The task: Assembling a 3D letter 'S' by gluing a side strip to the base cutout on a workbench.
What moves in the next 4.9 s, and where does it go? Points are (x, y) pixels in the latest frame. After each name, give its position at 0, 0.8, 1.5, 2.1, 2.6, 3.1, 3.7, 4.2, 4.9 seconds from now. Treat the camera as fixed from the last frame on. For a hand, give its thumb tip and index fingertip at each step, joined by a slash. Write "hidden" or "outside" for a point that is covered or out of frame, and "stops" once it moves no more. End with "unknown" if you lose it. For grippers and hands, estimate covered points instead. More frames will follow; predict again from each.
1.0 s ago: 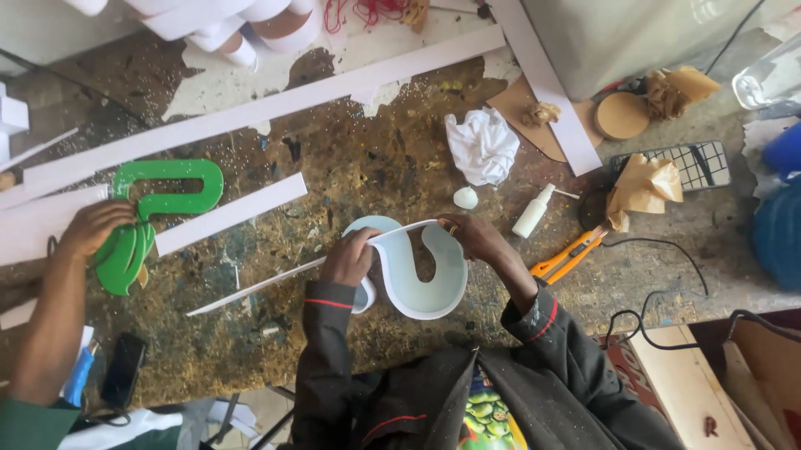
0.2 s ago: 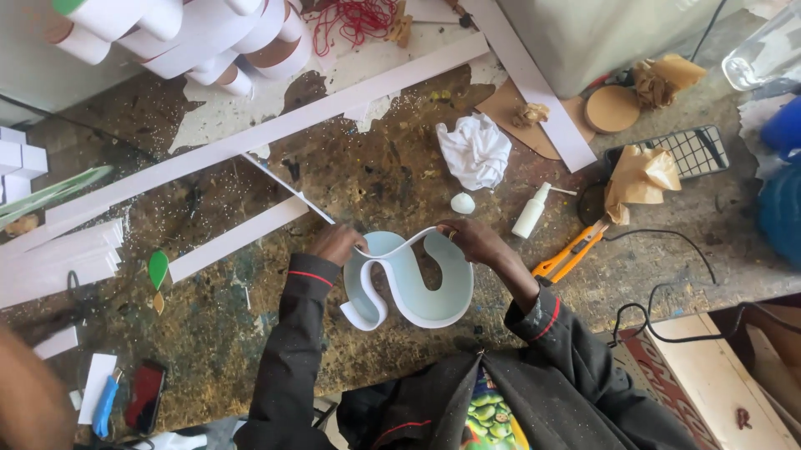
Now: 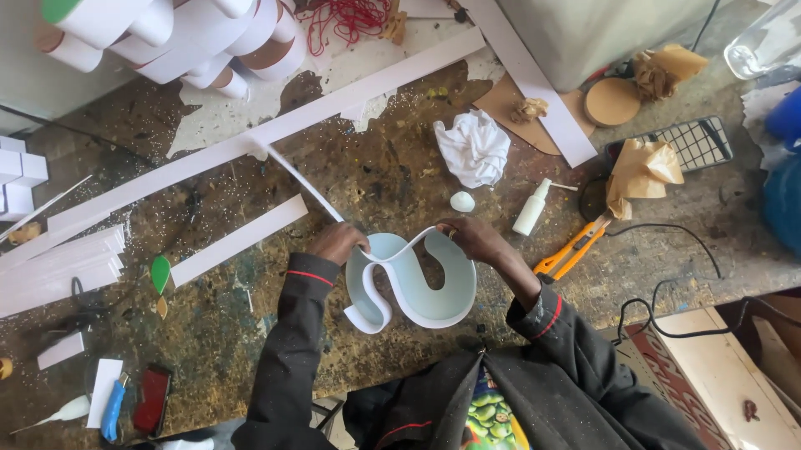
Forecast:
pale blue letter S cutout with white sides: (408, 280) (410, 278) (410, 276) (403, 270) (398, 270) (397, 268) (398, 235) stops
long flexible white side strip: (344, 225) (366, 214) (365, 237) (365, 244) (370, 249) (370, 248) (393, 211) stops
left hand: (352, 246)/(366, 250) (387, 255)/(391, 267) (416, 284)/(415, 277) (434, 264)/(436, 280) (435, 262)/(437, 282) (428, 256)/(425, 256) (428, 245)/(423, 240) (437, 252)/(427, 239) (434, 248)/(424, 236)

